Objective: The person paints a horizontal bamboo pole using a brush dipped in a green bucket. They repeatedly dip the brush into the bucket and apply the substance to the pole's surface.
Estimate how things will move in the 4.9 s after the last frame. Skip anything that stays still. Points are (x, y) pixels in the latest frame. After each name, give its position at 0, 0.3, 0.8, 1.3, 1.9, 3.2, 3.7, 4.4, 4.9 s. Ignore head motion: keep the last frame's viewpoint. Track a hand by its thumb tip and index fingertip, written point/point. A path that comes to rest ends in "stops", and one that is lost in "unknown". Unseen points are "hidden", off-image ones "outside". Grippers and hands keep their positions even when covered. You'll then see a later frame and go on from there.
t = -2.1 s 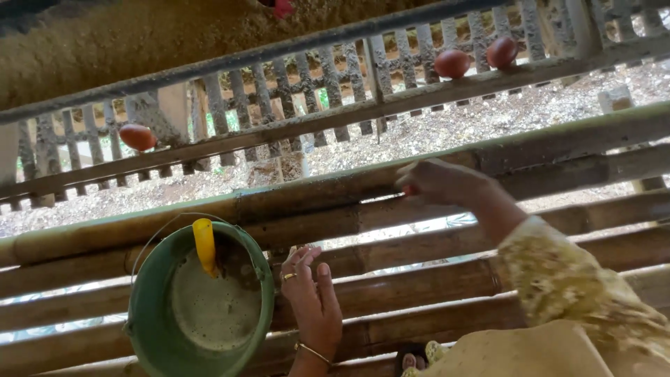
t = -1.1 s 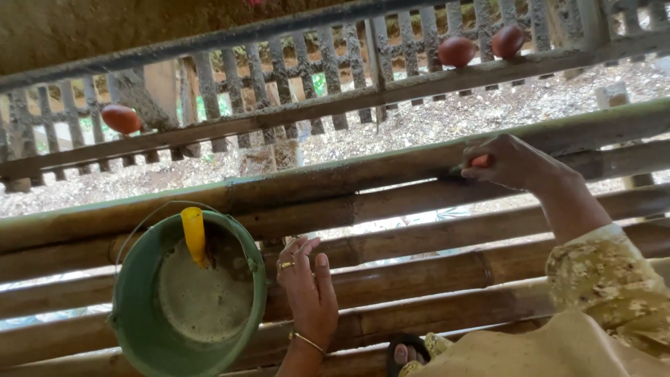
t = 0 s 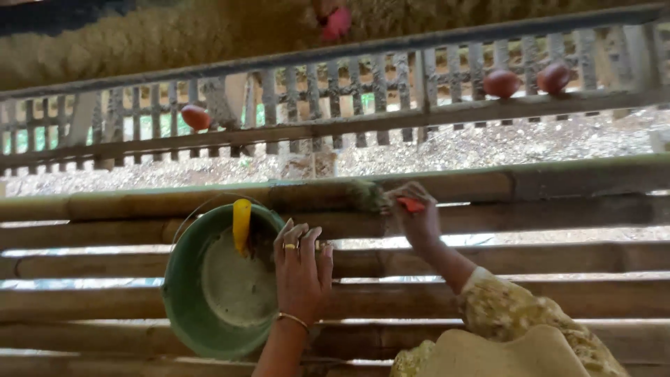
paintbrush with red-orange handle: (392, 200) (368, 202) (310, 185) (300, 181) (296, 212) (412, 218) (392, 184) (386, 208) (317, 233)
left hand: (327, 247)/(320, 230) (304, 246)/(299, 225) (296, 248)/(287, 227) (301, 247)/(290, 228) (305, 255)/(281, 232) (300, 254)/(281, 231) (303, 250)/(285, 228) (304, 254)/(286, 230) (292, 256)/(278, 231)
right hand: (388, 198)/(387, 199) (366, 202)/(365, 201) (312, 184)/(311, 185) (306, 171)/(305, 175) (297, 217)/(296, 214) (412, 218)/(411, 223) (390, 187)/(392, 184) (386, 212)/(387, 208) (324, 255)/(313, 245)

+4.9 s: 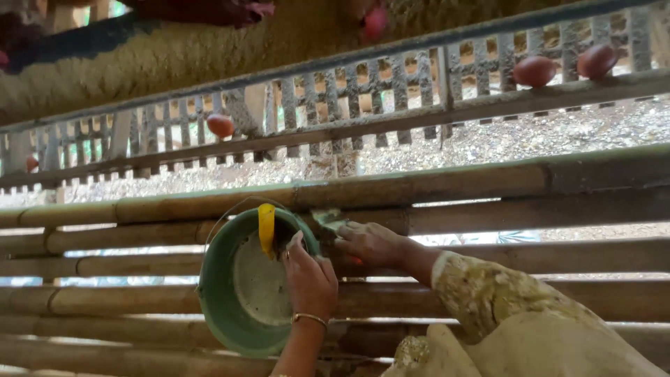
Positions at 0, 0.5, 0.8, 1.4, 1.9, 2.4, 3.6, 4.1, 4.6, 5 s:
paintbrush with red-orange handle: (339, 232) (400, 233) (440, 226) (477, 218) (534, 254) (451, 263) (268, 278) (289, 267) (262, 281) (299, 252)
green plastic bucket: (262, 282) (262, 282) (262, 282) (262, 282) (262, 282) (262, 282) (249, 287) (269, 275) (246, 280) (232, 277)
left hand: (315, 257)/(300, 233) (337, 259)/(325, 233) (358, 269)/(355, 239) (364, 273)/(364, 244) (364, 271)/(364, 240) (363, 272)/(364, 242) (264, 223)/(264, 213) (272, 208)/(292, 211) (228, 216)/(242, 213) (201, 228)/(211, 217)
right hand: (347, 254)/(336, 245) (402, 252)/(401, 247) (445, 238)/(441, 234) (477, 224)/(478, 226) (524, 264)/(519, 268) (456, 283)/(445, 275) (269, 281)/(269, 276) (322, 280)/(295, 261) (305, 333)/(273, 285) (321, 294)/(317, 256)

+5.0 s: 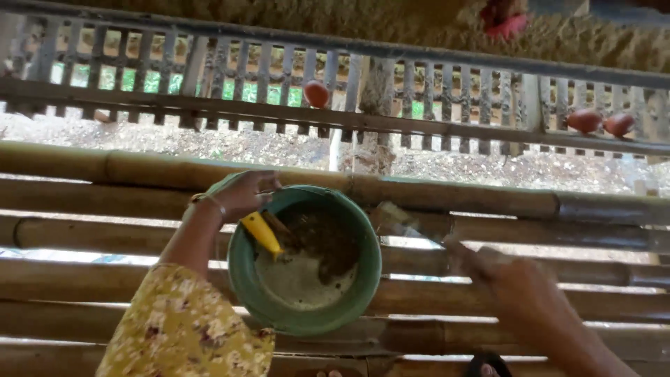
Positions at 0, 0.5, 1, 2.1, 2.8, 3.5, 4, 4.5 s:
paintbrush with red-orange handle: (424, 235) (415, 210) (418, 219) (383, 216) (411, 224) (398, 217) (401, 182) (378, 182)
green plastic bucket: (305, 260) (276, 258) (277, 254) (276, 256) stops
left hand: (273, 200)/(282, 190) (227, 216)/(234, 205) (316, 200)/(317, 184) (355, 254)/(365, 218) (350, 257)/(348, 222) (357, 258)/(350, 222) stops
right hand: (462, 275)/(443, 241) (427, 241)/(435, 247) (426, 227)/(423, 221) (389, 229)/(395, 238) (414, 246)/(418, 228) (403, 229)/(401, 219) (406, 191)/(414, 205) (395, 196)/(388, 187)

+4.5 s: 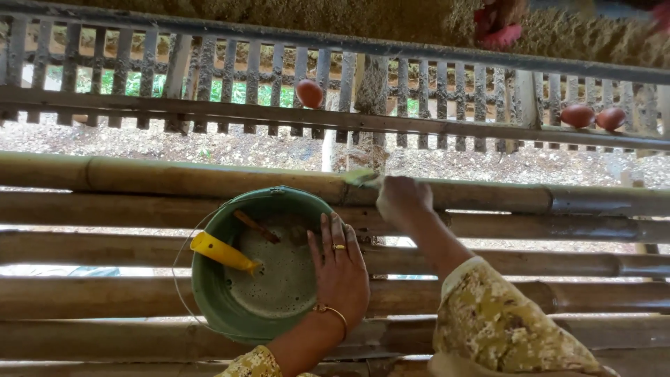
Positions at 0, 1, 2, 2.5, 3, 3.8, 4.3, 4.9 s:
paintbrush with red-orange handle: (373, 181) (413, 223) (436, 227) (415, 225) (401, 224) (446, 227) (410, 212) (410, 180)
green plastic bucket: (270, 266) (274, 264) (277, 265) (277, 266) (279, 264) (287, 267) (292, 269) (307, 270)
left hand: (354, 261)/(347, 225) (357, 255)/(347, 226) (357, 257)/(347, 226) (361, 263)/(347, 226) (359, 260)/(348, 225) (367, 259)/(348, 222) (363, 257)/(349, 220) (370, 262)/(361, 221)
right hand: (390, 195)/(382, 186) (421, 230)/(415, 226) (450, 242)/(436, 225) (424, 249)/(423, 231) (415, 245)/(403, 228) (446, 229)/(443, 226) (412, 225)/(408, 213) (416, 187)/(419, 198)

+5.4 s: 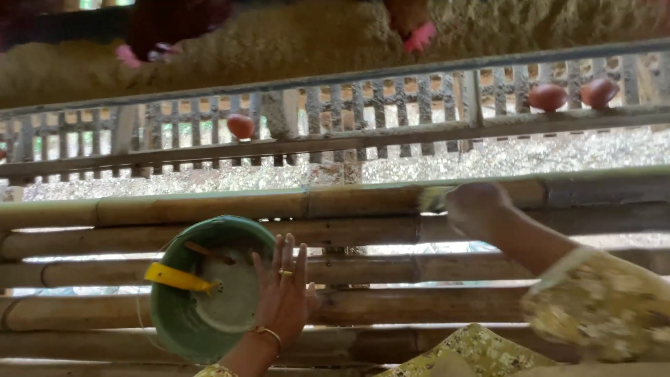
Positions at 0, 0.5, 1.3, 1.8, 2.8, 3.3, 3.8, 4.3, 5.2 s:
paintbrush with red-orange handle: (445, 199) (412, 196) (415, 214) (438, 226) (473, 229) (455, 209) (536, 213) (535, 230) (530, 190)
green plastic bucket: (221, 290) (227, 285) (224, 287) (232, 285) (239, 280) (251, 270) stops
left hand: (317, 294)/(305, 246) (314, 287)/(308, 244) (314, 286)/(310, 246) (321, 274)/(295, 236) (314, 262)/(286, 237) (432, 264)/(426, 235) (439, 274)/(435, 249) (446, 280)/(441, 256) (439, 278)/(435, 255)
right hand: (462, 214)/(463, 221) (431, 212)/(413, 203) (427, 235)/(433, 238) (448, 241)/(441, 227) (473, 242)/(466, 226) (460, 216)/(443, 204) (532, 229)/(534, 211) (532, 256)/(525, 250) (553, 214)/(522, 191)

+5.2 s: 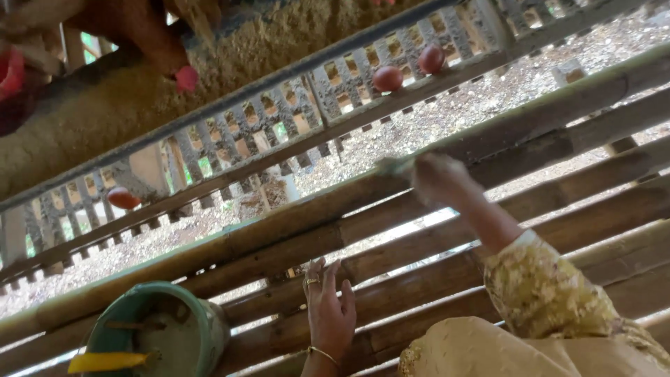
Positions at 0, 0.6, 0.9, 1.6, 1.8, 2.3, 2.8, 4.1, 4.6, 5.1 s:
paintbrush with red-orange handle: (406, 171) (361, 196) (421, 192) (431, 191) (420, 198) (439, 226) (415, 203) (301, 210) (173, 336) (189, 281)
green plastic bucket: (155, 340) (155, 340) (155, 340) (155, 340) (155, 340) (155, 340) (155, 340) (155, 340) (163, 353) (161, 353)
left hand: (346, 283)/(340, 261) (337, 290)/(331, 270) (333, 294)/(328, 273) (337, 291)/(333, 271) (341, 291)/(336, 269) (341, 289)/(338, 269) (300, 279)/(297, 260) (208, 249)/(218, 239) (110, 257)/(164, 273) (107, 262)/(159, 263)
right hand: (429, 187)/(403, 173) (369, 212)/(369, 208) (423, 219)/(417, 190) (436, 206)/(430, 204) (423, 211)/(419, 198) (450, 240)/(442, 228) (421, 224)/(412, 204) (296, 213)/(308, 224) (199, 326)/(211, 322) (199, 284)/(216, 281)

